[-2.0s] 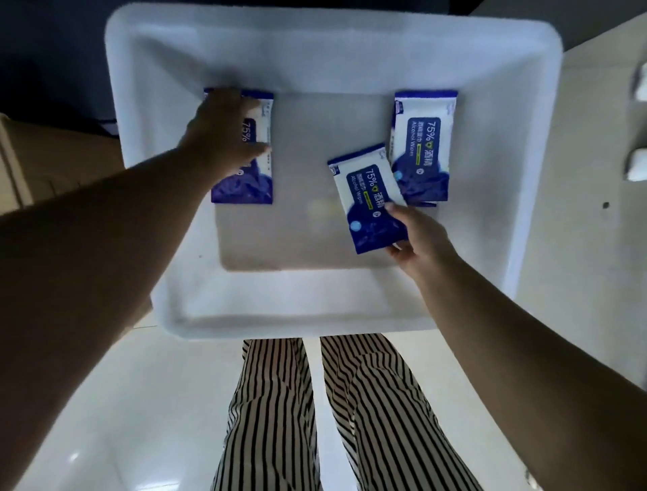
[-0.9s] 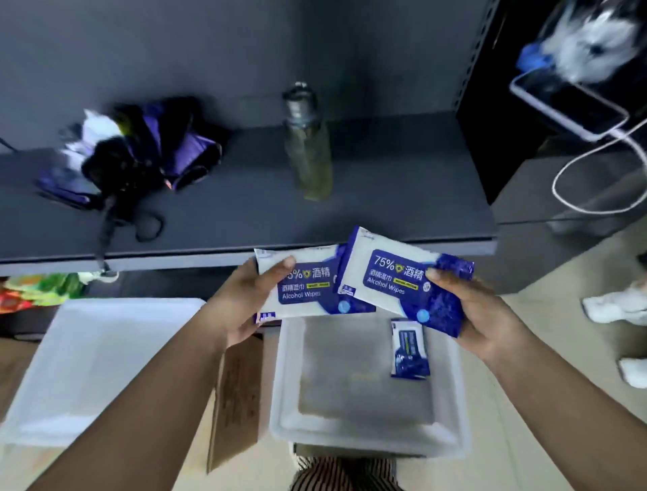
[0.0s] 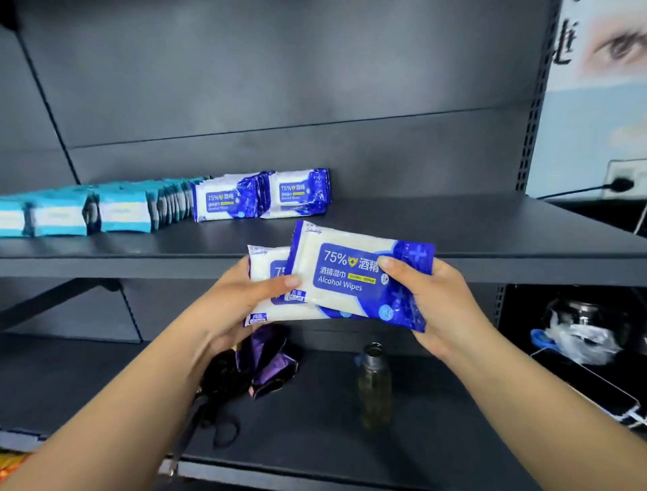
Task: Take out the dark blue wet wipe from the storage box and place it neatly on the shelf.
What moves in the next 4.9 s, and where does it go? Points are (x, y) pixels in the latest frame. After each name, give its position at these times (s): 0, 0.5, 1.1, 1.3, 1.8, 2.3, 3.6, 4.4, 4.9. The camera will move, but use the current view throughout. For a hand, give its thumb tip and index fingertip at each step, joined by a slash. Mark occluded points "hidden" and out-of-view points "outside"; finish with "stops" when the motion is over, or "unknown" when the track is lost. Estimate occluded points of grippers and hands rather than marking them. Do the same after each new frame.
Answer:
dark blue and white wet wipe pack: (288, 284) (188, 193) (186, 168) (185, 169) (182, 165) (184, 166) (197, 164) (219, 171) (287, 175)
dark blue and white wet wipe pack: (359, 275) (199, 175) (204, 156) (205, 160) (204, 157) (204, 158) (256, 173) (237, 174) (237, 174)
dark blue and white wet wipe pack: (291, 213) (294, 212) (297, 211) (303, 215) (292, 194) (296, 194) hidden hidden hidden
left hand: (310, 291)/(304, 263) (214, 191)/(214, 178) (210, 169)/(205, 162) (210, 170)/(204, 164) (207, 165)/(198, 161) (208, 166)/(198, 161) (192, 155)/(187, 156) (212, 161)/(207, 160) (235, 179)/(238, 178)
right hand: (377, 258)/(378, 254) (271, 178)/(272, 177) (291, 202)/(308, 200) (294, 212)/(315, 207) (292, 183)/(293, 175) (283, 199)/(298, 170) (297, 183)/(304, 181) (295, 148)/(301, 154) (297, 173)/(301, 167)

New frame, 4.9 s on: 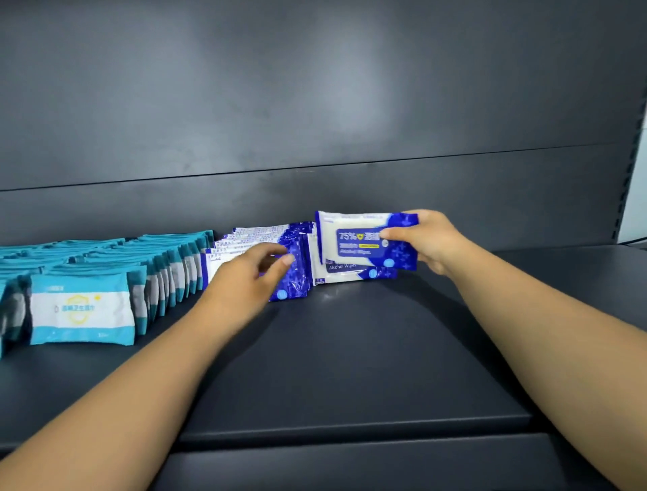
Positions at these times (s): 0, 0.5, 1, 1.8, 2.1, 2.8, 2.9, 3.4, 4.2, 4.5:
dark blue and white wet wipe pack: (366, 240) (349, 257) (347, 256) (343, 258) (351, 257) stops
left hand: (291, 252)/(285, 246) (330, 320)/(312, 320) (285, 294)/(268, 287) (276, 270)/(272, 270) (356, 292)/(340, 293) outside outside outside outside outside
right hand: (377, 236)/(382, 227) (354, 265)/(369, 239) (360, 256)/(383, 209) (344, 261)/(354, 210) (402, 278)/(405, 239) outside outside outside outside outside

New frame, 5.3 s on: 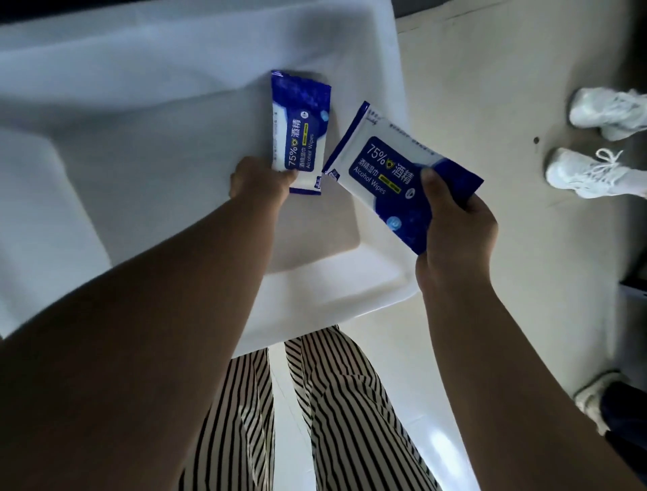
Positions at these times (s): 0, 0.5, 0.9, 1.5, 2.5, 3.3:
dark blue and white wet wipe pack: (300, 133) outside hidden hidden hidden hidden
left hand: (298, 166)/(273, 174) outside unknown

